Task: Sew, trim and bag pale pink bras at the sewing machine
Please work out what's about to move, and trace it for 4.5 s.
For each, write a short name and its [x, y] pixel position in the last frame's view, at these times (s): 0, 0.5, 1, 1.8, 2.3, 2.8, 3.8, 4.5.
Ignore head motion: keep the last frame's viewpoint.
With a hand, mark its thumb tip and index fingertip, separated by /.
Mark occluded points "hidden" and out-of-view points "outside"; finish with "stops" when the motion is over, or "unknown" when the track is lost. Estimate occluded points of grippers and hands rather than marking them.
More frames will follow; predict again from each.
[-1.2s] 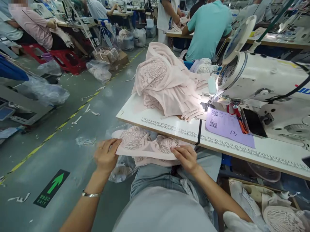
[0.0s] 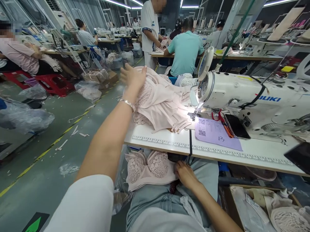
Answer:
thick stack of pale pink bras: [156, 102] [154, 105] [150, 111] [147, 116] [138, 118] [137, 118] [137, 120] [139, 134]
left hand: [145, 72]/[130, 69] [141, 86]/[133, 82] unknown
right hand: [178, 171]/[175, 167] [165, 175]/[163, 177] [152, 91]/[150, 90] [128, 124]/[128, 110] [154, 108]/[152, 98] [149, 119]/[146, 109] [155, 113]/[149, 109] [156, 107]/[151, 102]

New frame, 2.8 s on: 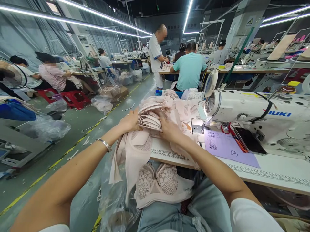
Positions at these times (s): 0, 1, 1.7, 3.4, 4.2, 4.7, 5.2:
thick stack of pale pink bras: [148, 130] [148, 132] [151, 146] [161, 180] [160, 181] [156, 179] [155, 186]
left hand: [142, 129]/[138, 109] [144, 120]/[144, 116] [150, 128]/[151, 114] unknown
right hand: [160, 132]/[157, 122] [166, 126]/[160, 122] [167, 120]/[163, 116] [188, 192]/[185, 191] [196, 195]/[195, 198] [217, 182]/[215, 182] [166, 193]/[165, 181]

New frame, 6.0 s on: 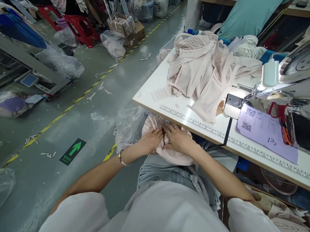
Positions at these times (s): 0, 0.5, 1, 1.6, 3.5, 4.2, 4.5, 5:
thick stack of pale pink bras: [165, 140] [167, 140] [165, 143] [161, 143] [163, 143] [164, 143] [165, 143] [188, 144]
pale pink lace bra: [217, 87] [217, 87] [217, 87] [217, 87] [217, 87] [216, 90] [211, 92] [197, 106]
left hand: [155, 149]/[160, 137] [162, 150]/[165, 139] [162, 154]/[161, 140] [154, 143]/[150, 130] [163, 158]/[166, 145] [161, 159]/[166, 142] [160, 156]/[164, 140] [167, 135]/[172, 129]
right hand: [164, 146]/[166, 130] [173, 146]/[178, 137] [173, 152]/[171, 137] [168, 144]/[170, 131] unknown

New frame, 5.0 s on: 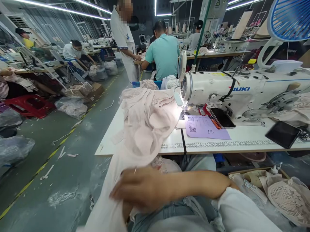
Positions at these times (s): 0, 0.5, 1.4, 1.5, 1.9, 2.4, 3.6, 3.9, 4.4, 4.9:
pale pink lace bra: [143, 139] [122, 161] [150, 180] [147, 183] [144, 184] [144, 183] [146, 189] stops
small stack of pale pink bras: [135, 103] [135, 103] [135, 103] [135, 103] [145, 109] [134, 106] [119, 119] [123, 129] [118, 124] [90, 59]
right hand: [119, 203]/[116, 199] [180, 146]/[174, 158] [189, 162]/[190, 159] [187, 160]/[188, 158] [181, 164]/[179, 166] [169, 167]/[167, 169] [140, 114]/[145, 110] [124, 127]/[123, 118] [134, 120]/[136, 110] [135, 80]/[135, 78]

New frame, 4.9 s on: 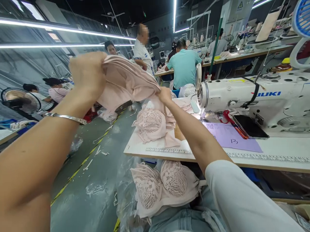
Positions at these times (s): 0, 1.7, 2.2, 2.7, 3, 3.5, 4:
small stack of pale pink bras: [127, 81] [94, 134] [89, 147] [139, 161] [158, 185] [166, 186] [165, 186]
right hand: [156, 92]/[156, 90] [155, 189]/[155, 174] [146, 179]/[144, 162] [199, 143]/[189, 143] [201, 178]/[191, 176] [210, 182]/[205, 181] [201, 186]/[201, 188]

